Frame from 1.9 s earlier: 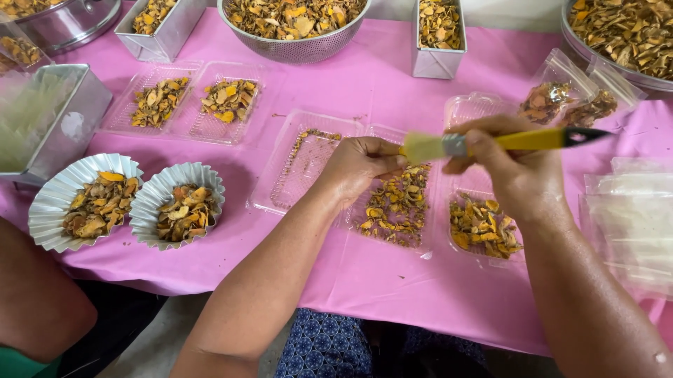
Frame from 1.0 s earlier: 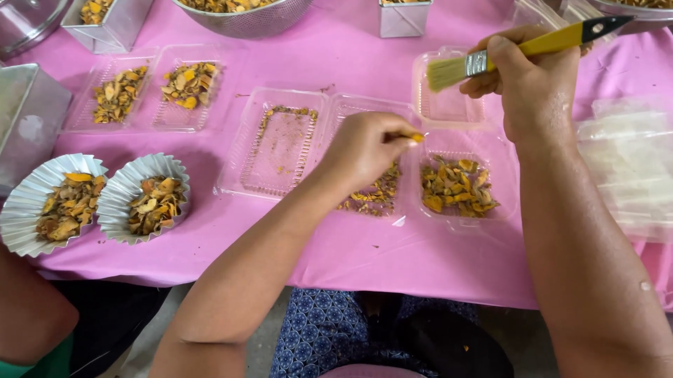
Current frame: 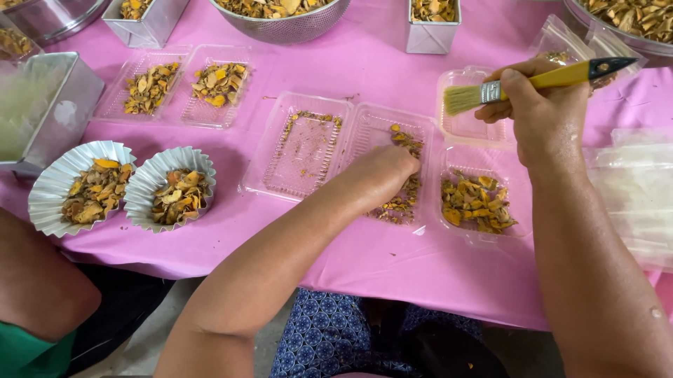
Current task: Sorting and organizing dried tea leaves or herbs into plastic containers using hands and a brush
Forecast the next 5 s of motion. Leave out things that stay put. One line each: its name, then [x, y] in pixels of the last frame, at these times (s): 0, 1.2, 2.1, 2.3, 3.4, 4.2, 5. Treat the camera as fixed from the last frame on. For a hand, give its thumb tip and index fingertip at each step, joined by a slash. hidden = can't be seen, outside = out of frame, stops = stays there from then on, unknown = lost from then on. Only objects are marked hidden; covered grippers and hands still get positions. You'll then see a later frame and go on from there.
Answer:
yellow-handled paintbrush: [538, 82] [524, 87] [472, 124] [466, 125] [470, 120] [532, 83] [536, 82]
left hand: [402, 182]/[397, 180] [397, 164]/[380, 174] [385, 145]/[389, 124] [383, 142]/[387, 120] [377, 136]/[392, 90] [452, 173]/[479, 171] [423, 132]/[437, 139]
right hand: [506, 73]/[496, 77] [493, 81]/[479, 84] [437, 126]/[431, 128] [429, 127]/[419, 123] [444, 115]/[435, 113] [503, 74]/[495, 80] [511, 73]/[497, 80]

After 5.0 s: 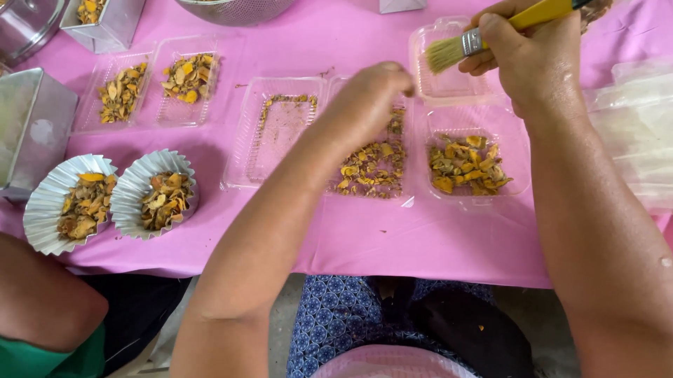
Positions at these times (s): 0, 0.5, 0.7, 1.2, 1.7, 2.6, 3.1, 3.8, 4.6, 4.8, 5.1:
yellow-handled paintbrush: [515, 24] [503, 31] [455, 63] [428, 87] [428, 88] [428, 90] [433, 83] [435, 84] [433, 83] [462, 62] [452, 68]
curled dried herb slice: hidden hidden hidden hidden hidden hidden [368, 136] [364, 116] [349, 112] [352, 121] [355, 108]
left hand: [400, 98]/[416, 104] [361, 122]/[386, 115] [361, 126]/[392, 111] [372, 137]/[403, 115] [356, 157]/[383, 164] [353, 178]/[372, 173] [353, 133]/[389, 129] [363, 139]/[353, 73] [363, 124]/[338, 64] [363, 122]/[346, 64] [362, 117]/[346, 64]
right hand: [486, 18]/[472, 28] [464, 33]/[459, 40] [427, 67]/[421, 69] [408, 93]/[400, 85] [412, 91]/[405, 89] [409, 94]/[405, 91] [410, 91]/[405, 90] [400, 91]/[395, 83] [402, 82]/[395, 84] [421, 64]/[416, 66] [416, 71]/[410, 73]

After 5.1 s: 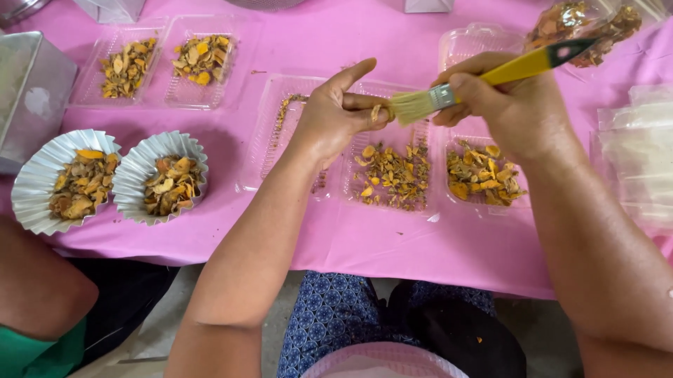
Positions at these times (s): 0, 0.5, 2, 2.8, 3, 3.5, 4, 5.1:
yellow-handled paintbrush: [490, 79] [499, 83] [497, 86] [554, 41] [560, 41] [553, 42] [551, 45] [494, 89]
left hand: [387, 120]/[373, 64] [379, 107]/[373, 74] [380, 119]/[376, 88] [522, 142]/[510, 149] [529, 159]/[508, 163] [407, 152]/[418, 136] [404, 159]/[397, 166] [391, 119]/[391, 112]
right hand: [453, 78]/[445, 80] [451, 81]/[440, 75] [446, 86]/[434, 86] [521, 34]/[512, 43] [525, 31]/[510, 37] [517, 33]/[509, 44] [514, 38]/[502, 46] [451, 88]/[442, 95]

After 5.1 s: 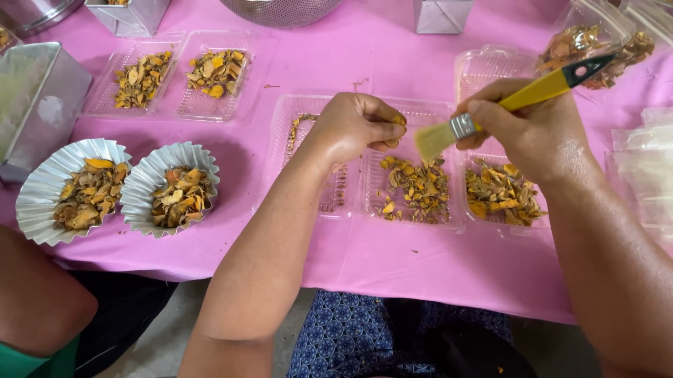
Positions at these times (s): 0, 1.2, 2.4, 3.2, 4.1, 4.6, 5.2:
yellow-handled paintbrush: [513, 103] [510, 104] [513, 103] [529, 98] [532, 70] [530, 79] [478, 124]
left hand: [405, 131]/[405, 124] [401, 138]/[403, 75] [400, 116]/[377, 69] [400, 120]/[381, 69] [516, 163]/[510, 175] [426, 132]/[455, 123] [376, 151]/[391, 143]
right hand: [469, 101]/[460, 108] [467, 104]/[459, 109] [467, 96]/[461, 98] [478, 89]/[469, 87] [544, 54]/[537, 68] [499, 82]/[493, 83] [469, 131]/[451, 132]

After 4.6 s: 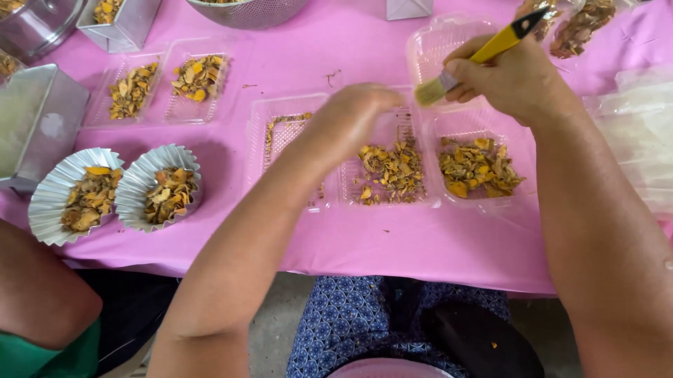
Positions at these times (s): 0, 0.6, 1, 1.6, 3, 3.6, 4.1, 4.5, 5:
yellow-handled paintbrush: [482, 56] [433, 104] [431, 105] [430, 106] [486, 67] [464, 77] [452, 88] [453, 91] [502, 52]
clear rectangular clamshell container: [336, 150] [327, 139] [334, 152] stops
long dried orange herb slice: hidden hidden hidden hidden [376, 126] [378, 125] [376, 112] [378, 119] [374, 137]
left hand: [386, 116]/[413, 105] [350, 140]/[366, 131] [365, 169]/[379, 163] [372, 172]/[372, 179] [377, 125]/[376, 113] [373, 116]/[369, 106] [373, 118]/[369, 109] [374, 120]/[372, 111] [362, 137]/[379, 104]
right hand: [452, 62]/[448, 63] [425, 111]/[410, 114] [421, 114]/[408, 119] [427, 126]/[412, 115] [436, 70]/[427, 78] [419, 80]/[413, 86] [418, 95]/[414, 105] [419, 95]/[416, 102] [452, 57]/[446, 62]

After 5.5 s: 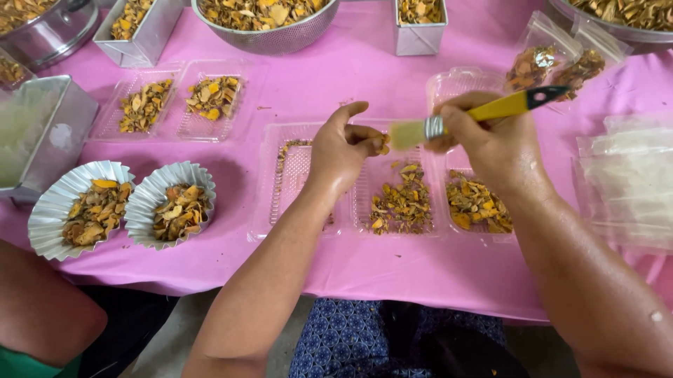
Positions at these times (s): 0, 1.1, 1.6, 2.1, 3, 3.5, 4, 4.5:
yellow-handled paintbrush: [478, 114] [494, 103] [508, 89] [544, 70] [482, 89] [462, 96] [481, 93] [480, 93]
left hand: [382, 141]/[366, 103] [380, 135]/[366, 97] [383, 135]/[377, 106] [478, 178]/[496, 155] [406, 235]/[422, 201] [406, 235]/[410, 217] [381, 204]/[386, 206] [382, 217]/[395, 212]
right hand: [443, 113]/[435, 111] [455, 110]/[446, 112] [473, 89]/[470, 93] [511, 66]/[507, 69] [510, 75]/[488, 73] [516, 83]/[485, 81] [510, 77]/[487, 74] [505, 79]/[483, 79]

